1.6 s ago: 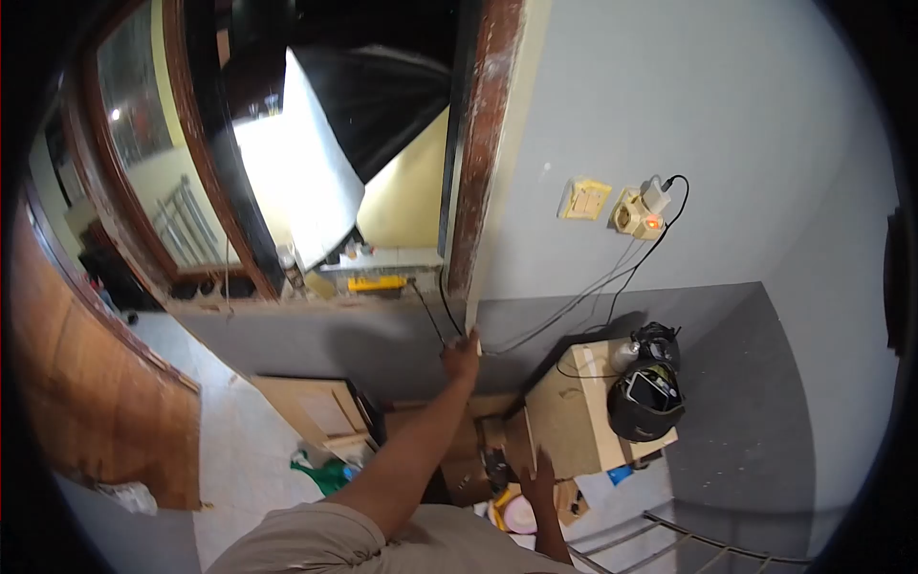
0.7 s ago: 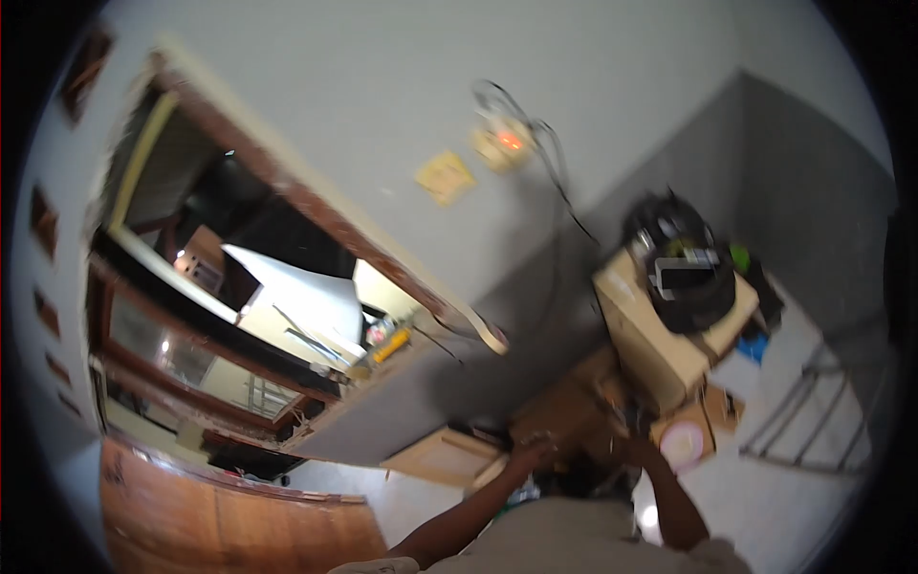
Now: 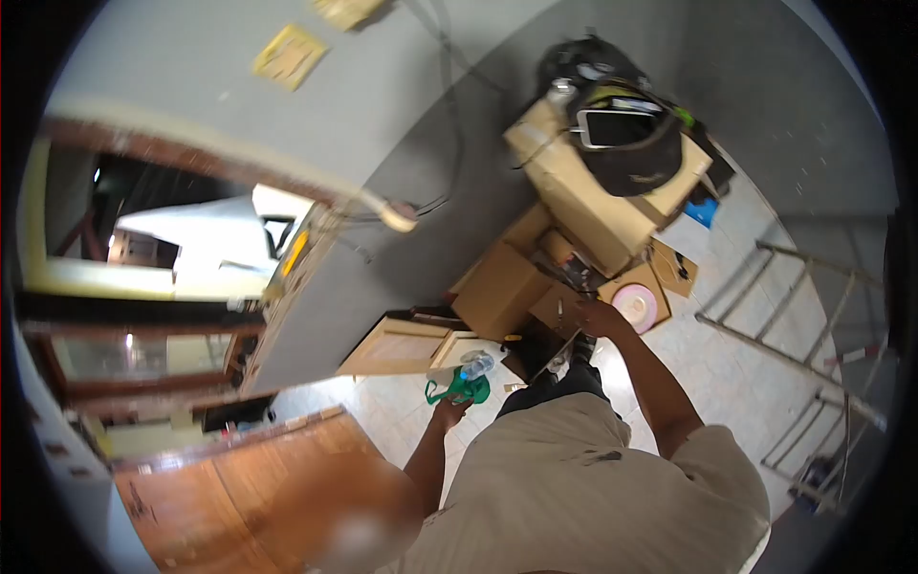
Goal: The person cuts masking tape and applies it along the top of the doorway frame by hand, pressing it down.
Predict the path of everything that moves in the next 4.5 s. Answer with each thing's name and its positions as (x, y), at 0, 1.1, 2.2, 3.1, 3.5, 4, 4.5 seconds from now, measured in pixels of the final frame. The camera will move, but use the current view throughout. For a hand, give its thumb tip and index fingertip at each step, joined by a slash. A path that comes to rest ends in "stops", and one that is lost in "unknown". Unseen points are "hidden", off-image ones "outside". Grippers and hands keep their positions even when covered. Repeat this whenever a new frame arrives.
left hand: (472, 398)/(463, 394) (454, 438)/(457, 448) (435, 423)/(437, 427) (439, 419)/(440, 420) (449, 403)/(446, 398) (446, 442)/(445, 447) (424, 384)/(421, 380)
right hand: (577, 324)/(574, 301) (432, 364)/(427, 345) (444, 366)/(440, 347) (563, 385)/(577, 379) (693, 427)/(695, 427) (578, 331)/(587, 331) (601, 390)/(614, 398)

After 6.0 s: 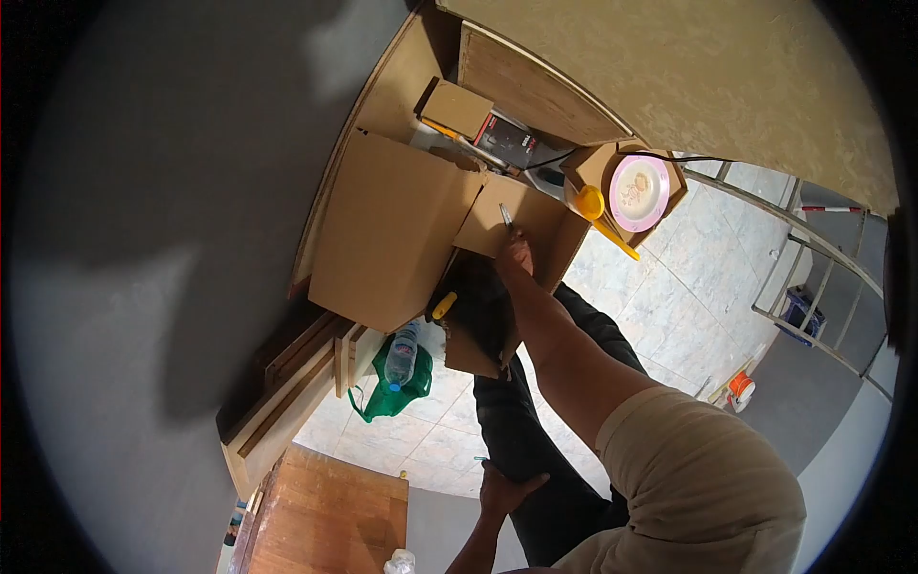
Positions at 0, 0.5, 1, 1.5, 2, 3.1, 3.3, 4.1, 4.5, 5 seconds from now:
left hand: (546, 478)/(493, 466) (536, 476)/(479, 463) (520, 478)/(457, 466) outside unknown
right hand: (504, 240)/(507, 236) (509, 227)/(516, 225) (513, 254)/(515, 237) outside unknown

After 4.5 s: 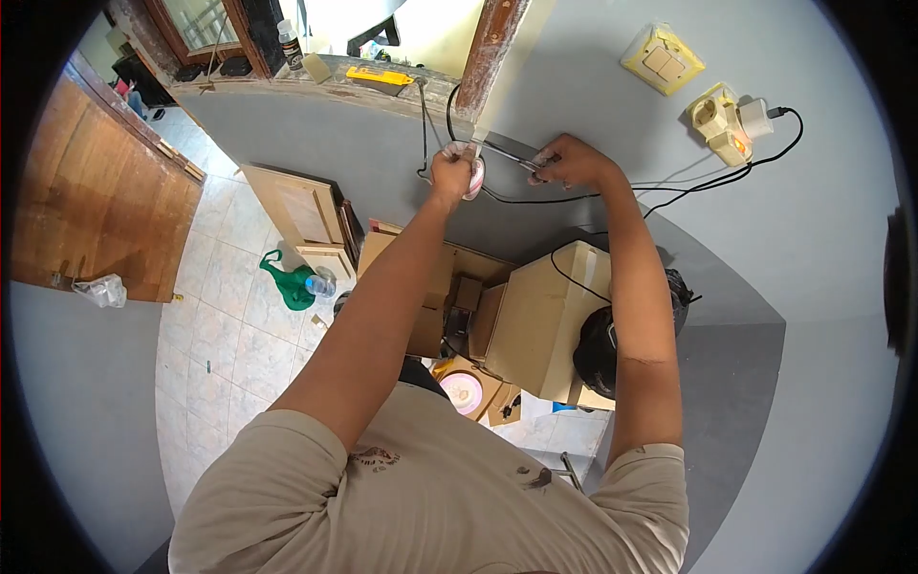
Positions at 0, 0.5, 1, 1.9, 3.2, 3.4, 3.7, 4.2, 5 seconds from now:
roll of beige masking tape: (470, 175) (471, 174) (471, 175) (468, 176) (336, 348) (313, 361) (297, 390) (280, 372) (298, 290)
metal scissors: (522, 161) (522, 161) (523, 163) (520, 163) (440, 187) (434, 190) (435, 179) (495, 233) (544, 352)
left hand: (473, 142)/(475, 151) (473, 147)/(475, 151) (473, 144)/(475, 149) (470, 146)/(471, 152) (332, 321)/(335, 326) (301, 334)/(307, 339) (276, 369)/(284, 372) (255, 356)/(263, 353) (296, 264)/(302, 266)
right hand: (538, 180)/(538, 172) (535, 181)/(538, 174) (536, 181)/(539, 177) (532, 183)/(543, 176) (475, 183)/(464, 170) (468, 170)/(456, 167) (470, 163)/(462, 162) (499, 241)/(504, 226) (528, 367)/(538, 363)

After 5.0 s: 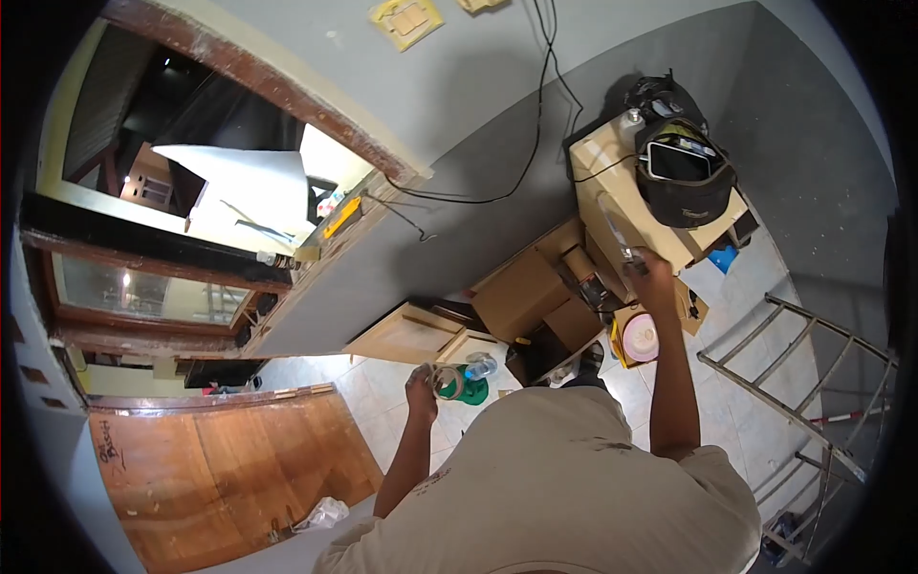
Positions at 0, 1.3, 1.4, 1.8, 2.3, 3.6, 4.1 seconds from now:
roll of beige masking tape: (445, 382) (457, 454) (458, 450) (475, 444) (470, 429) (490, 430) (523, 364)
metal scissors: (624, 244) (660, 227) stops
left hand: (425, 367)/(431, 364) (458, 451)/(447, 449) (455, 442)/(447, 442) (460, 432)/(463, 433) (451, 420)/(456, 418) (505, 427)/(506, 413) (537, 370)/(531, 359)
right hand: (625, 266)/(630, 256) (798, 247)/(778, 190) (799, 252)/(779, 199) (783, 256)/(759, 211) (570, 318)/(550, 322) (508, 419)/(506, 410) (548, 351)/(548, 335)

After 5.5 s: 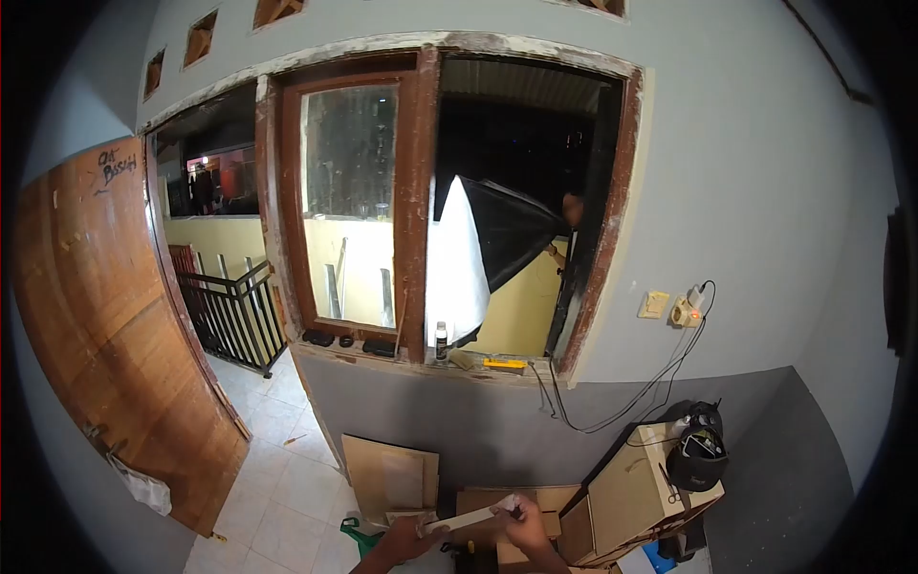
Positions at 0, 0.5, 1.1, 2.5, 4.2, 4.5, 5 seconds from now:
roll of beige masking tape: (427, 528) (340, 524) (385, 513) (503, 457) (398, 244) hidden hidden
left hand: (446, 531)/(437, 518) (357, 525)/(357, 525) (400, 521)/(397, 513) (516, 470)/(510, 451) (394, 258)/(393, 226) unknown
right hand: (493, 511)/(497, 512) (414, 499)/(419, 498) (484, 516)/(485, 518) (604, 456)/(606, 459) (526, 262)/(526, 258) unknown

